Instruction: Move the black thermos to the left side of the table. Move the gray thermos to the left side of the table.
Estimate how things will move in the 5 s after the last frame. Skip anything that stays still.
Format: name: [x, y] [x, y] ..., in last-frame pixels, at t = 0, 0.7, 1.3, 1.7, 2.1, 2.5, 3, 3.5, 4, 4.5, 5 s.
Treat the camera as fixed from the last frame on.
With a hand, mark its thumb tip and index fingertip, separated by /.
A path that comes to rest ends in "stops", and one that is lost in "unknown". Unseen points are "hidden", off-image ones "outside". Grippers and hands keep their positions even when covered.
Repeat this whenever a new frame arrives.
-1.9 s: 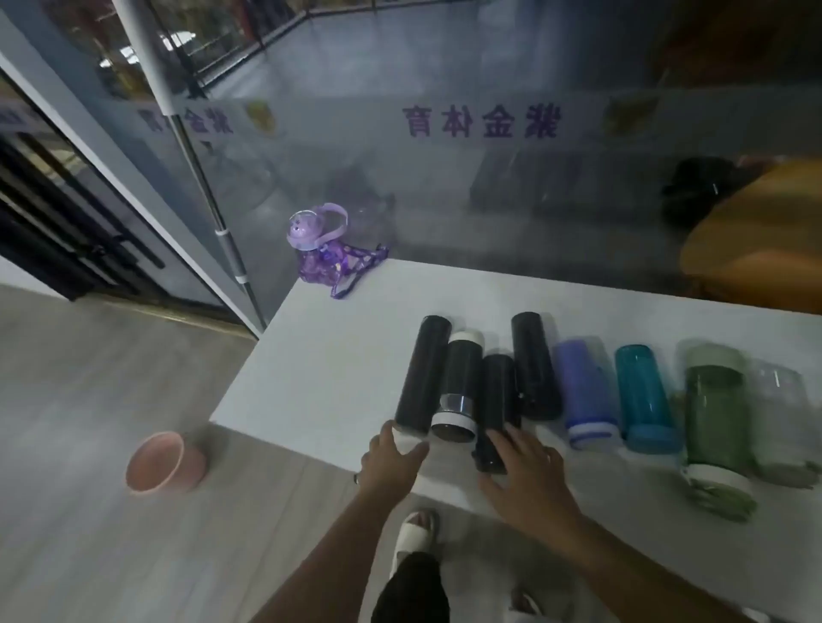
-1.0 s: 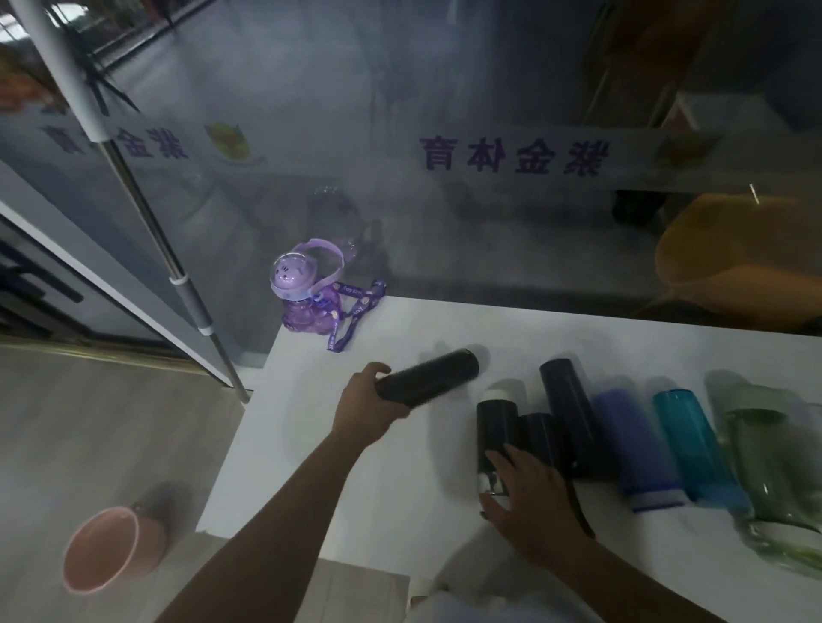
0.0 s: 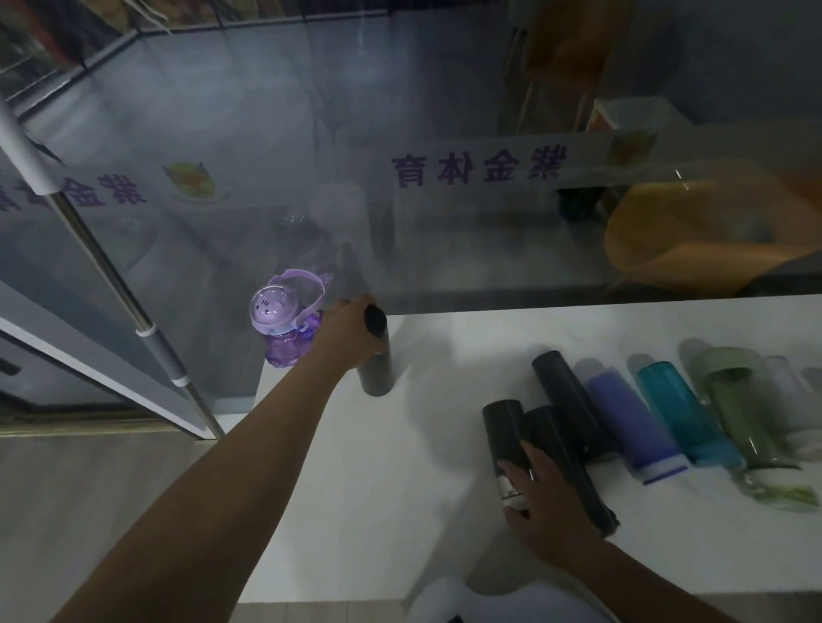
black thermos with silver band: [509, 447] [509, 447] [510, 447] [487, 458] [442, 457] [417, 464] [400, 459] stops
dark gray thermos with strap: [569, 465] [569, 465] [569, 465] [569, 465] [569, 465] [569, 465] [569, 465] [563, 466] [554, 471] [543, 476] [545, 483]
left hand: [382, 347]/[374, 313] [455, 407]/[441, 356] [567, 502]/[512, 472] [517, 523]/[470, 477] [462, 481]/[432, 429] [428, 480]/[417, 421] [560, 471]/[528, 402] [627, 521]/[551, 463] [621, 521]/[536, 482] [581, 497]/[514, 454] [576, 494]/[542, 435]
right hand: [505, 503]/[500, 459] [512, 498]/[525, 453] [609, 546]/[619, 511] [615, 538]/[616, 495] [602, 531]/[597, 485] [601, 522]/[597, 478] [607, 510]/[611, 464] [654, 530]/[668, 485] [688, 511]/[675, 465] [680, 496]/[659, 453] [700, 500]/[677, 456]

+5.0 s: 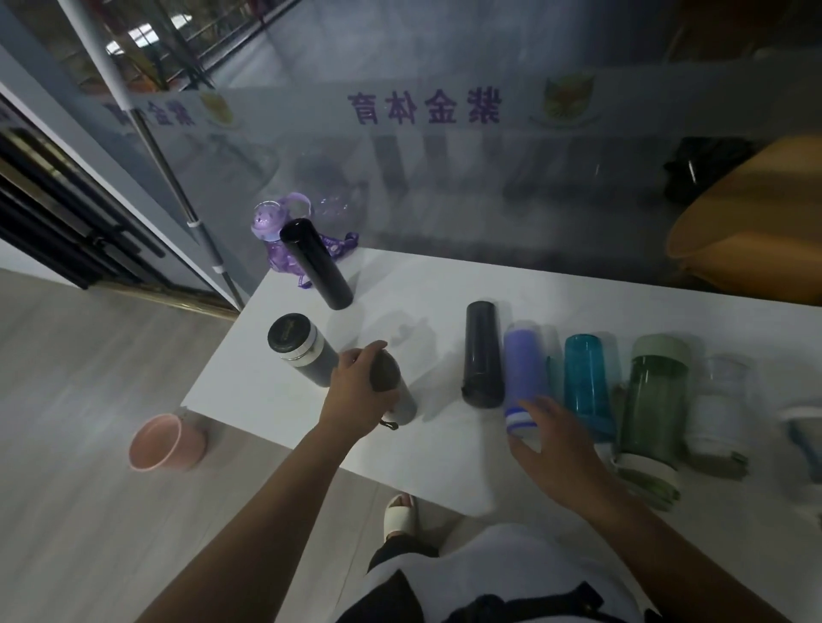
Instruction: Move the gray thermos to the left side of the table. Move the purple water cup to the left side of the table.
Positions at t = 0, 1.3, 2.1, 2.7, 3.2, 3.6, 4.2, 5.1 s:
dark bottle with black flip lid: [482, 353] [479, 341] [437, 304] [433, 313] [428, 306] stops
purple water cup: [525, 376] [525, 376] [525, 376] [525, 376] [501, 376] [502, 357] [467, 368] [475, 369]
left hand: [392, 394]/[385, 343] [492, 385]/[454, 347] [442, 292]/[450, 264] [429, 312]/[446, 277] [403, 339]/[405, 281] [405, 344]/[406, 292] [395, 340]/[396, 292] [592, 422]/[590, 358]
right hand: [507, 438]/[517, 404] [589, 485]/[615, 444] [496, 447]/[522, 415] [462, 438]/[502, 414] [466, 409]/[519, 393] [479, 378]/[526, 358] [446, 368]/[470, 323] [603, 466]/[650, 446]

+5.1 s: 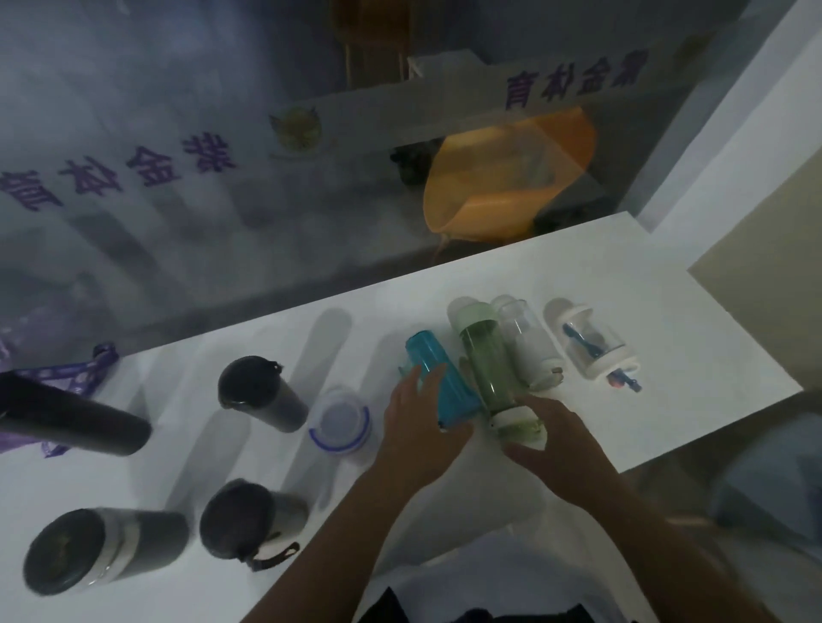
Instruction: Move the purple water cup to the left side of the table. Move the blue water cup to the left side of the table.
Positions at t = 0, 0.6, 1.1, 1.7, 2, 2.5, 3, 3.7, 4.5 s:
teal blue water cup: [441, 374] [439, 369] [426, 351] [399, 347] [400, 351] [391, 349] stops
green water cup: [496, 372] [496, 372] [496, 372] [496, 372] [496, 372] [492, 363] [489, 349] [506, 357] [513, 354]
left hand: [473, 418]/[441, 361] [484, 388]/[436, 398] [439, 351]/[400, 325] [413, 345]/[402, 304] [416, 355]/[406, 306] [472, 426]/[456, 365] [444, 503]/[439, 438] [469, 500]/[462, 437] [631, 426]/[599, 372]
right hand: [497, 446]/[514, 404] [573, 430]/[559, 384] [570, 423]/[555, 377] [546, 440]/[538, 396] [532, 446]/[530, 403] [490, 432]/[527, 397] [503, 402]/[527, 341] [497, 365]/[511, 296] [654, 385]/[657, 363]

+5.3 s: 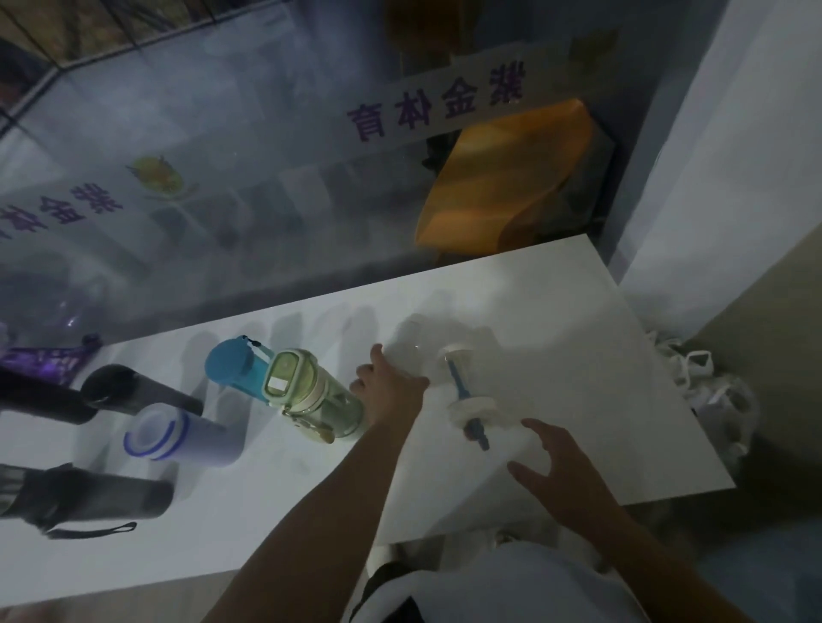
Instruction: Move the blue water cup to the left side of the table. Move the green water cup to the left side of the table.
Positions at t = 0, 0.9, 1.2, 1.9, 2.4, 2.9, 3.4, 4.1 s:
transparent water cup: [403, 361] [402, 351] [388, 352] [388, 352] [388, 352] [388, 352] [388, 352] hidden
white cup with blue straw: [466, 392] [466, 392] [462, 393] [467, 379] [479, 389] [467, 402] [450, 419] hidden
left hand: [425, 379]/[381, 349] [419, 354]/[405, 306] [432, 412]/[412, 359] [386, 527]/[363, 468] [392, 531]/[379, 472] [366, 517]/[345, 464] [245, 604]/[210, 548] outside
right hand: [508, 462]/[525, 420] [494, 476]/[513, 434] [463, 442]/[492, 404] [461, 417]/[478, 364] [464, 407]/[462, 368] [407, 415]/[419, 366] [285, 584]/[290, 528] outside

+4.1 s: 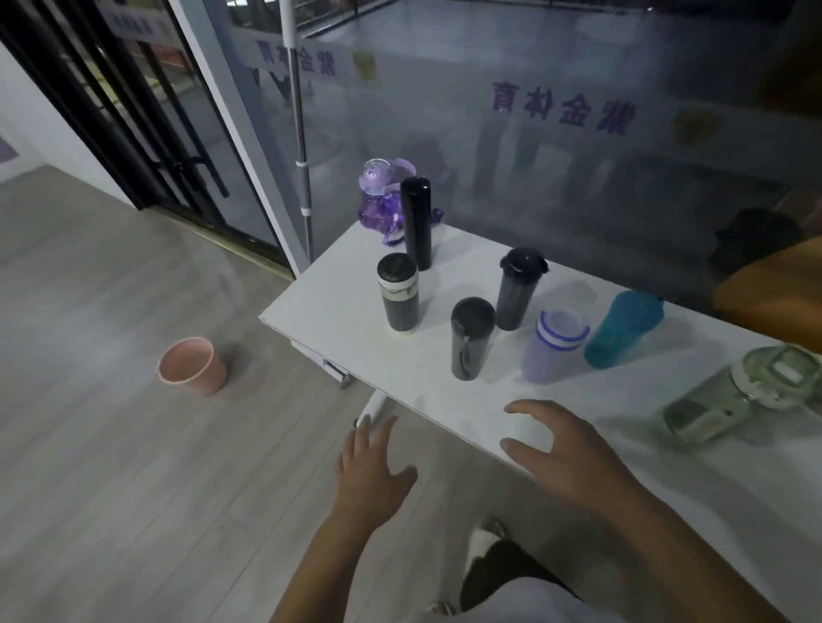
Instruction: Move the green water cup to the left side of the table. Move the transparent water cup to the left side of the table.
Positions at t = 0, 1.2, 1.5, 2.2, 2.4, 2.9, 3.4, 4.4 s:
tall glossy black thermos: [417, 224] [419, 221] [422, 207] [418, 197] stops
black thermos with silver band: [399, 292] [399, 292] [399, 292] [399, 292] [399, 292] [399, 292] [410, 274] [450, 214]
left hand: [414, 463]/[393, 412] [344, 292]/[352, 264] [338, 285]/[353, 259] [337, 288]/[351, 263] [339, 289]/[352, 264] [354, 296]/[364, 271] stops
right hand: [504, 443]/[504, 409] [398, 199]/[416, 181] [399, 185]/[419, 170] [399, 176]/[422, 157] [395, 177]/[429, 155] [368, 244]/[398, 228] [390, 261]/[416, 239] [437, 203]/[462, 181]

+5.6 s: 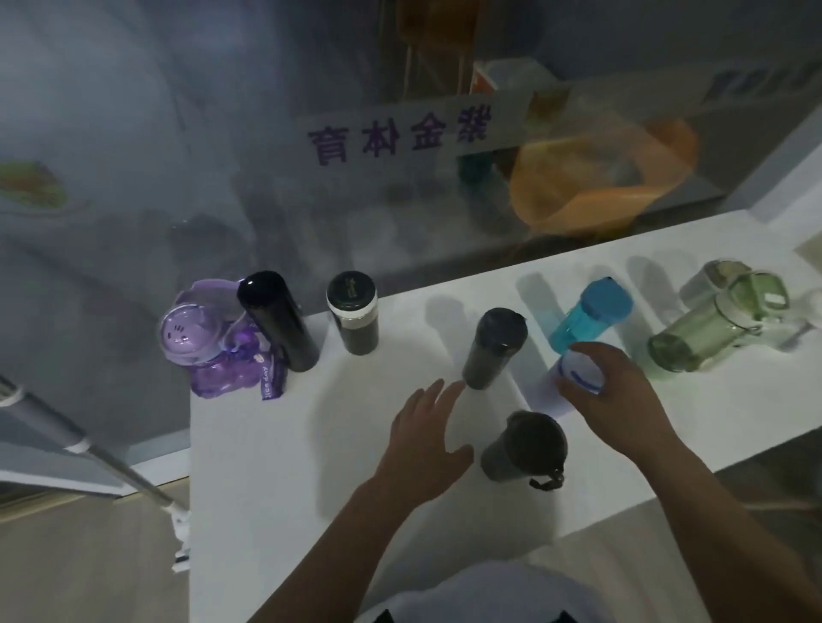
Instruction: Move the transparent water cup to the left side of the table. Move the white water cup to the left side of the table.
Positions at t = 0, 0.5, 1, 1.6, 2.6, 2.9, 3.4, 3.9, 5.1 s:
dark gray thermos with strap: [525, 448] [507, 450] [493, 443] [411, 334] [412, 305] [420, 301] stops
dark bottle with black flip lid: [495, 347] [495, 347] [495, 347] [495, 347] [495, 347] [495, 347] [495, 347] [472, 307] [491, 288]
left hand: [477, 442]/[461, 376] [583, 480]/[544, 403] [554, 468]/[521, 403] [456, 351]/[425, 296] [436, 308]/[422, 260] [446, 310]/[428, 264] [463, 479]/[420, 442] [452, 487]/[418, 447] [481, 467]/[457, 425]
right hand: [557, 375]/[576, 349] [569, 391]/[565, 344] [566, 388]/[558, 346] [564, 389]/[560, 349] [568, 390]/[572, 342] [577, 396]/[582, 343] [531, 362]/[520, 299] [468, 305]/[458, 265] [584, 396]/[571, 347]

